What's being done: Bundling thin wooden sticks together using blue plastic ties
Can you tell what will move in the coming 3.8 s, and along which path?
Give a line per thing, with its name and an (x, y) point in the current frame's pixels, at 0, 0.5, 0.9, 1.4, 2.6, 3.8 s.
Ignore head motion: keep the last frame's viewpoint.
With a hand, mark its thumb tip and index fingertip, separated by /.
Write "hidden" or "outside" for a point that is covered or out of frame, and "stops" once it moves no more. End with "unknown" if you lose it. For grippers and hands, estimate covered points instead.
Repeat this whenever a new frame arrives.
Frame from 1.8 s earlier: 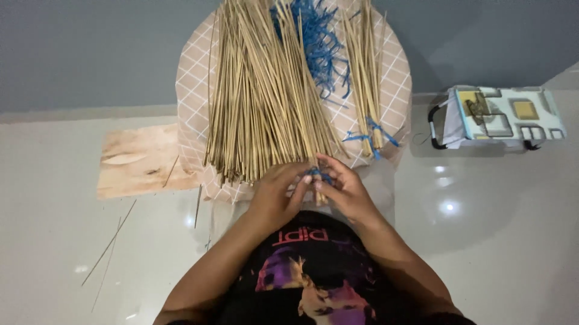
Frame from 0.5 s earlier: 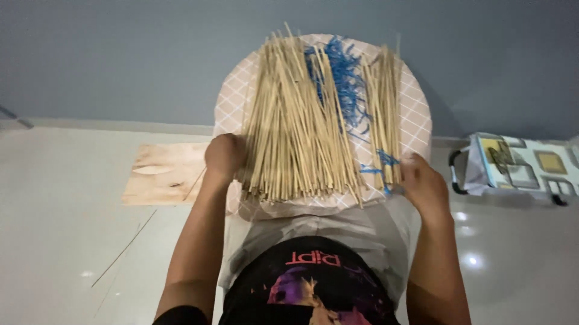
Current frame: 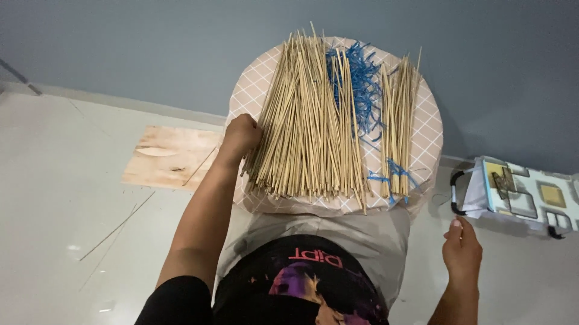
bunch of untied wooden sticks: hidden hidden hidden hidden (280, 65) (398, 112)
left hand: (254, 132)/(255, 134) (261, 140)/(257, 145) (257, 142)/(256, 139) (259, 140)/(255, 147) (264, 120)/(270, 139) (337, 195)/(334, 211)
right hand: (457, 224)/(455, 221) (428, 221)/(431, 214) (419, 225)/(422, 215) (418, 222)/(421, 214) (503, 236)/(455, 220) (346, 183)/(346, 181)

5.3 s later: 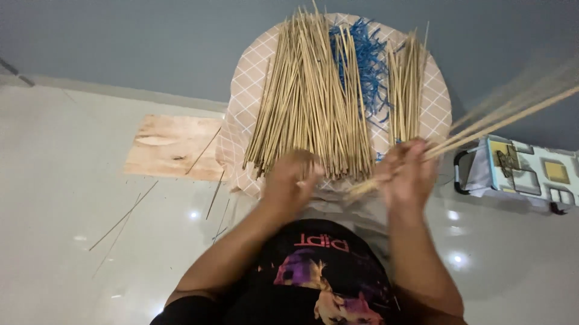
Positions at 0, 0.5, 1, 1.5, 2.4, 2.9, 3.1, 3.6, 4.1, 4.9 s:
bunch of untied wooden sticks: (475, 129) (433, 67) (431, 69) (432, 58) (462, 128) (427, 98) (427, 94) (423, 106) (425, 110) (418, 71)
left hand: (317, 167)/(315, 165) (240, 135)/(243, 150) (242, 149)/(245, 157) (232, 139)/(235, 148) (316, 158)/(321, 171) (328, 169)/(333, 175) (321, 164)/(325, 171) (332, 175)/(334, 176) (324, 168)/(329, 175) (247, 147)/(245, 164)
right hand: (427, 144)/(411, 147) (391, 104)/(385, 123) (392, 102)/(383, 121) (388, 105)/(381, 119) (368, 141)/(353, 144) (341, 145)/(341, 151) (352, 142)/(347, 146) (347, 147)/(344, 152) (353, 145)/(347, 142) (389, 105)/(379, 133)

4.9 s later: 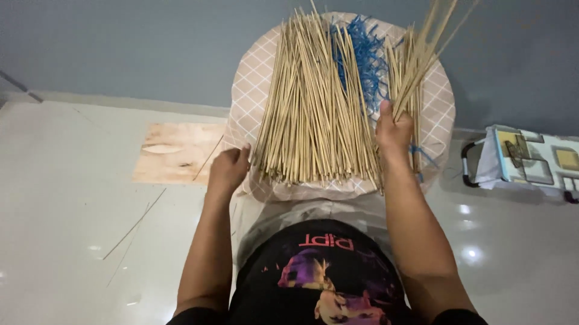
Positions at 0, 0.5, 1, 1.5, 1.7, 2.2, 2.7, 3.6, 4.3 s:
bunch of untied wooden sticks: (418, 63) (407, 67) (408, 66) (410, 64) (402, 60) (389, 82) (402, 73) (456, 60) (435, 77)
few thin wooden sticks: hidden (265, 94) (255, 91) (245, 73) (281, 82) (352, 93) (335, 80) (248, 78) (265, 93)
left hand: (248, 148)/(247, 164) (249, 158)/(250, 164) (241, 153)/(242, 158) (239, 145)/(243, 147) (268, 154)/(271, 160) (323, 175)/(327, 177) (316, 170)/(320, 171) (243, 145)/(247, 149) (255, 136)/(249, 131)
right hand: (390, 100)/(380, 128) (384, 103)/(378, 125) (382, 105)/(380, 126) (383, 102)/(382, 123) (373, 102)/(371, 120) (342, 138)/(345, 144) (349, 135)/(339, 140) (398, 99)/(389, 123) (384, 119)/(383, 145)

